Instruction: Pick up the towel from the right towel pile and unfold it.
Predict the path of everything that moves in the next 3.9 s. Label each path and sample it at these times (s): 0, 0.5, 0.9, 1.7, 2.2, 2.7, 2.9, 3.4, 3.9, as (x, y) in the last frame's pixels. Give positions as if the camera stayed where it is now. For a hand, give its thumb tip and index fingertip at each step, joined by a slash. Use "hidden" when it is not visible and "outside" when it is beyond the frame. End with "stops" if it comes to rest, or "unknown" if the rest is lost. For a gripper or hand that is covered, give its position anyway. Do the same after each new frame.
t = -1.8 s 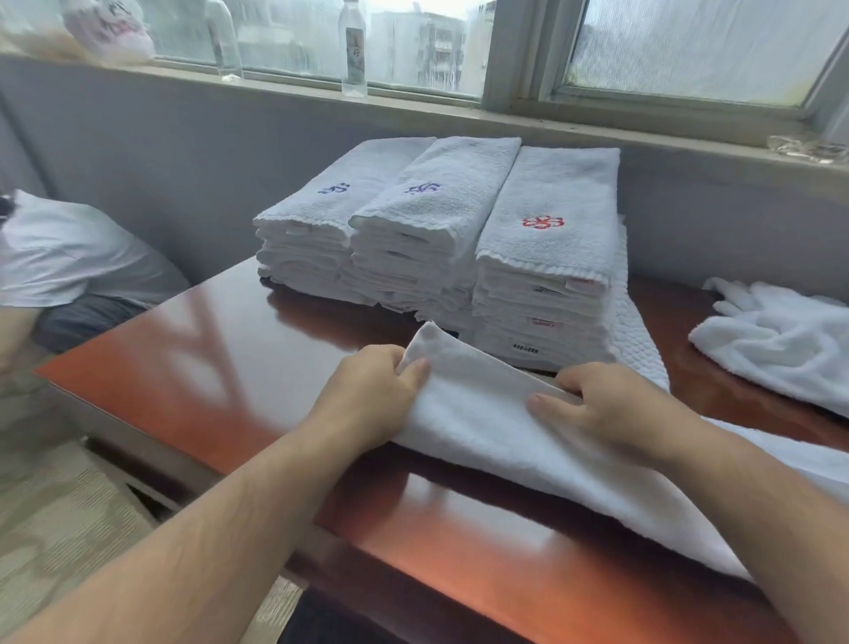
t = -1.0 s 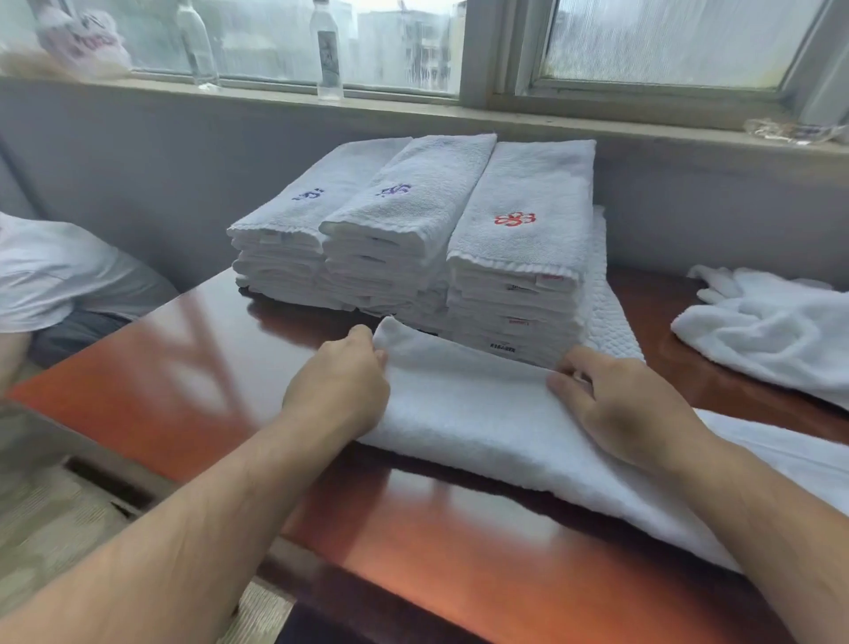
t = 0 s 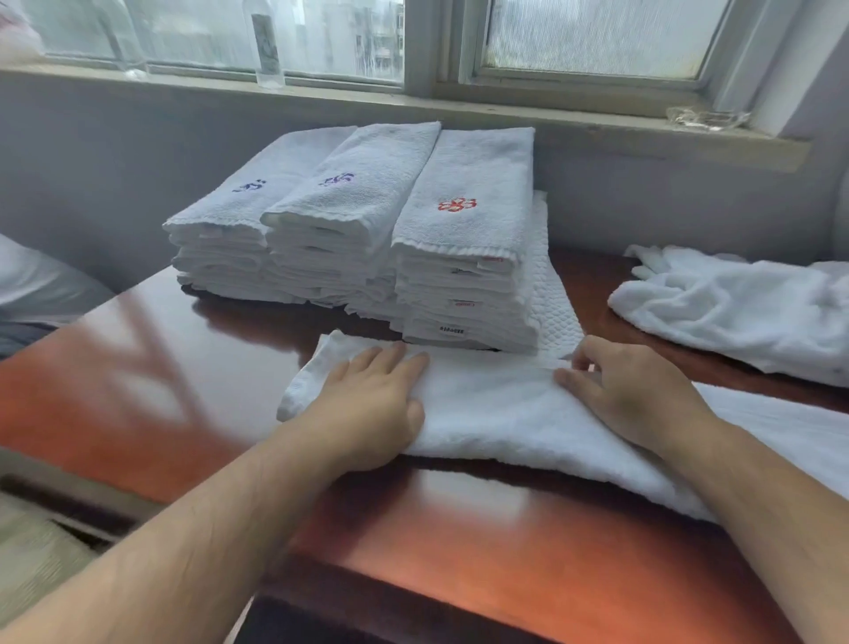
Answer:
white terry towel with red flower emblem: (617, 445) (662, 417) (598, 425) (598, 424) (644, 425) (765, 462) (759, 461) (667, 453) outside
left hand: (412, 394)/(423, 346) (385, 366)/(395, 339) (326, 371)/(270, 339) (305, 347)/(307, 357) (437, 319)/(434, 339) (522, 313)/(563, 353) (483, 305)/(527, 330) (512, 310)/(532, 308) (788, 422)/(784, 359)
right hand: (558, 365)/(579, 378) (513, 368)/(538, 379) (435, 391)/(454, 410) (433, 390)/(459, 418) (482, 294)/(432, 354) (594, 341)/(540, 366) (569, 339)/(544, 385) (661, 363)/(632, 352) outside

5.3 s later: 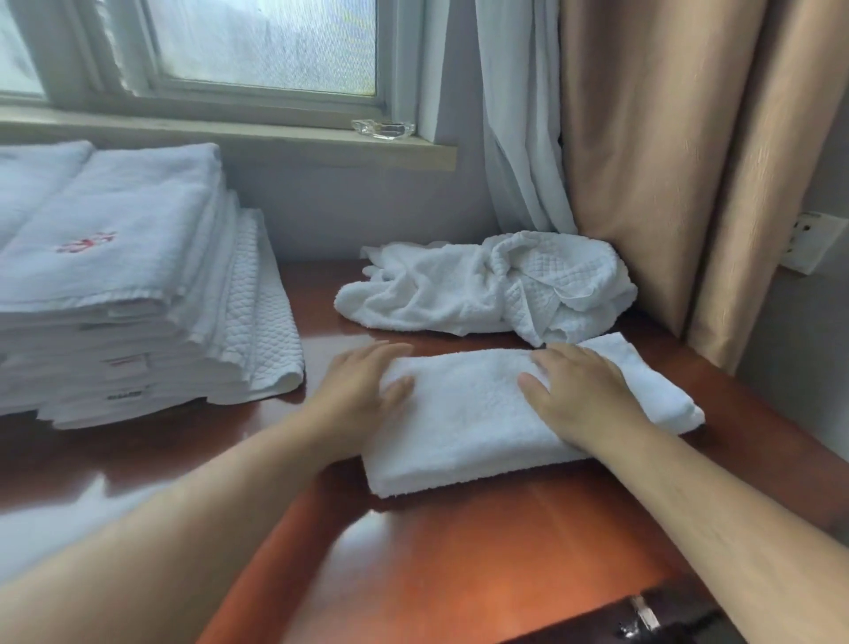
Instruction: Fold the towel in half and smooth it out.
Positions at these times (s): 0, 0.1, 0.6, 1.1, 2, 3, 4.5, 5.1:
white terry towel with red flower emblem: (504, 418) (499, 420) (465, 411) (393, 429) (61, 282) outside outside outside
left hand: (415, 376)/(409, 343) (384, 391)/(370, 346) (318, 415)/(300, 377) (137, 444)/(167, 410) unknown
right hand: (521, 367)/(529, 354) (476, 380)/(478, 369) (350, 479)/(349, 442) outside/(198, 493) unknown

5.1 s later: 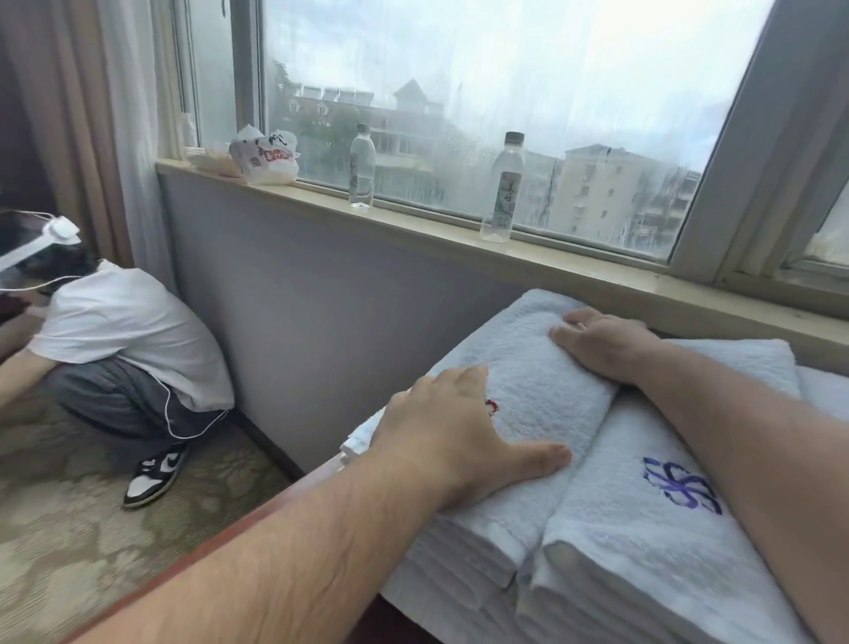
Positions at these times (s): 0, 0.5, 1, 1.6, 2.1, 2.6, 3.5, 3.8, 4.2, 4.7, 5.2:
white terry towel with red flower emblem: (517, 392) (516, 390) (518, 390) (529, 381) (634, 515) stops
left hand: (566, 448)/(486, 356) (566, 444)/(488, 356) (567, 441)/(489, 358) (538, 430)/(489, 385) outside unknown
right hand: (552, 323)/(563, 314) (558, 321)/(567, 312) (559, 321)/(566, 315) (597, 401)/(593, 385) outside unknown

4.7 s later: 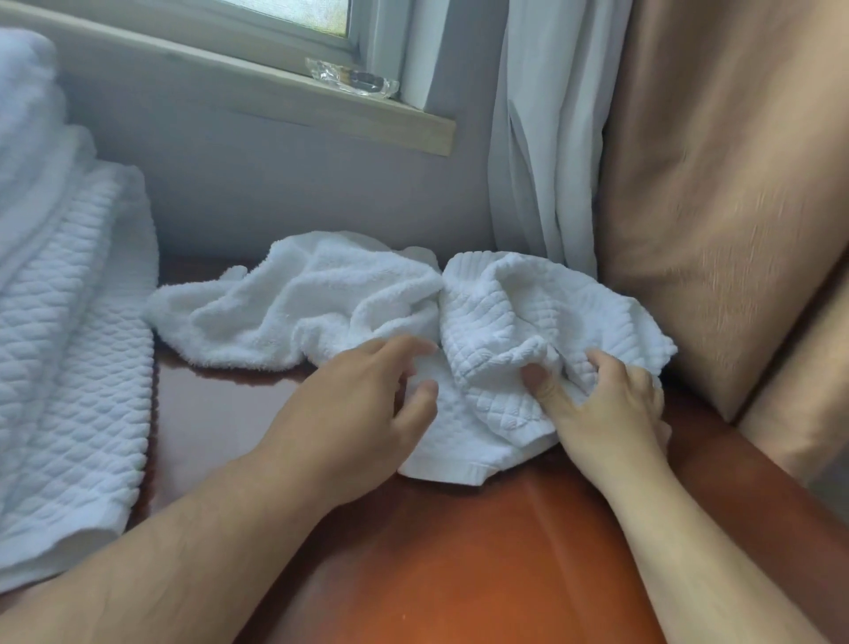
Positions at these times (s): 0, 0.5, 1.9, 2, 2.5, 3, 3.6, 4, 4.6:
white waffle-textured towel: (531, 359) (513, 366) (553, 421) (549, 414) hidden hidden hidden hidden hidden
left hand: (429, 378)/(438, 343) (459, 392)/(429, 319) (459, 433)/(453, 313) (452, 416)/(466, 328) unknown
right hand: (528, 360)/(585, 347) (561, 338)/(533, 396) (553, 345)/(534, 374) (540, 351)/(520, 368) (724, 61)/(729, 99) unknown

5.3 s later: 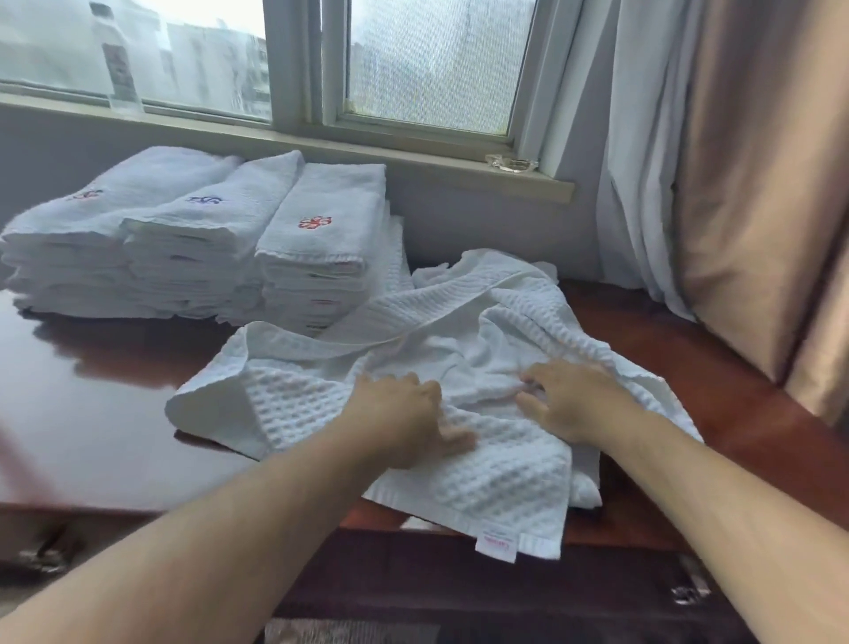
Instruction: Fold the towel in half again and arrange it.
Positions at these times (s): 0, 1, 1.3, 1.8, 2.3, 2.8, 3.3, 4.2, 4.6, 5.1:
white waffle-textured towel: (464, 398) (401, 431) (384, 437) (364, 437) (409, 478) (431, 462) (449, 455) (476, 435) (472, 427) (475, 435)
left hand: (479, 433)/(431, 402) (303, 486)/(310, 437) (329, 416)/(295, 404) (314, 426)/(293, 369) (448, 406)/(441, 378) (486, 467)/(474, 402) (475, 373)/(463, 372) (491, 370)/(505, 304) (480, 343)/(469, 270) (485, 349)/(477, 292)
right hand: (517, 392)/(521, 378) (447, 375)/(473, 368) (413, 373)/(438, 384) (445, 380)/(441, 396) (521, 395)/(532, 392) (544, 385)/(552, 380) (576, 360)/(599, 387) (589, 306)/(572, 321) (604, 303)/(573, 318) (641, 326)/(638, 334)

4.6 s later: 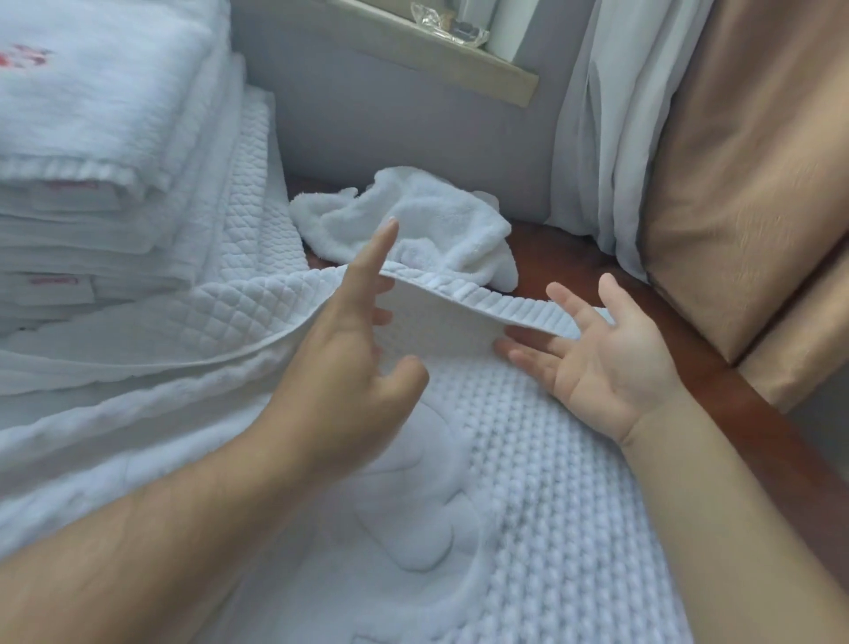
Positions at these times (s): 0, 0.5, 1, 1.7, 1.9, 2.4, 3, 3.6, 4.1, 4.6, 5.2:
white waffle-textured towel: (398, 491) (400, 491) (393, 527) (424, 559) (431, 553) (425, 576) (413, 593) (324, 604) (293, 605) outside outside
left hand: (417, 358)/(400, 216) (424, 366)/(409, 255) (440, 423)/(453, 321) (492, 453)/(494, 440) (461, 444)/(470, 462) (480, 511)/(479, 498) (474, 519)/(460, 500) (270, 508)/(256, 400) outside unknown
right hand: (596, 276)/(541, 291) (632, 306)/(627, 319) (606, 329)/(594, 335) (664, 347)/(651, 344) (646, 366)/(632, 362) (729, 402)/(711, 378) (566, 417)/(576, 374) (400, 525)/(404, 401) outside outside unknown

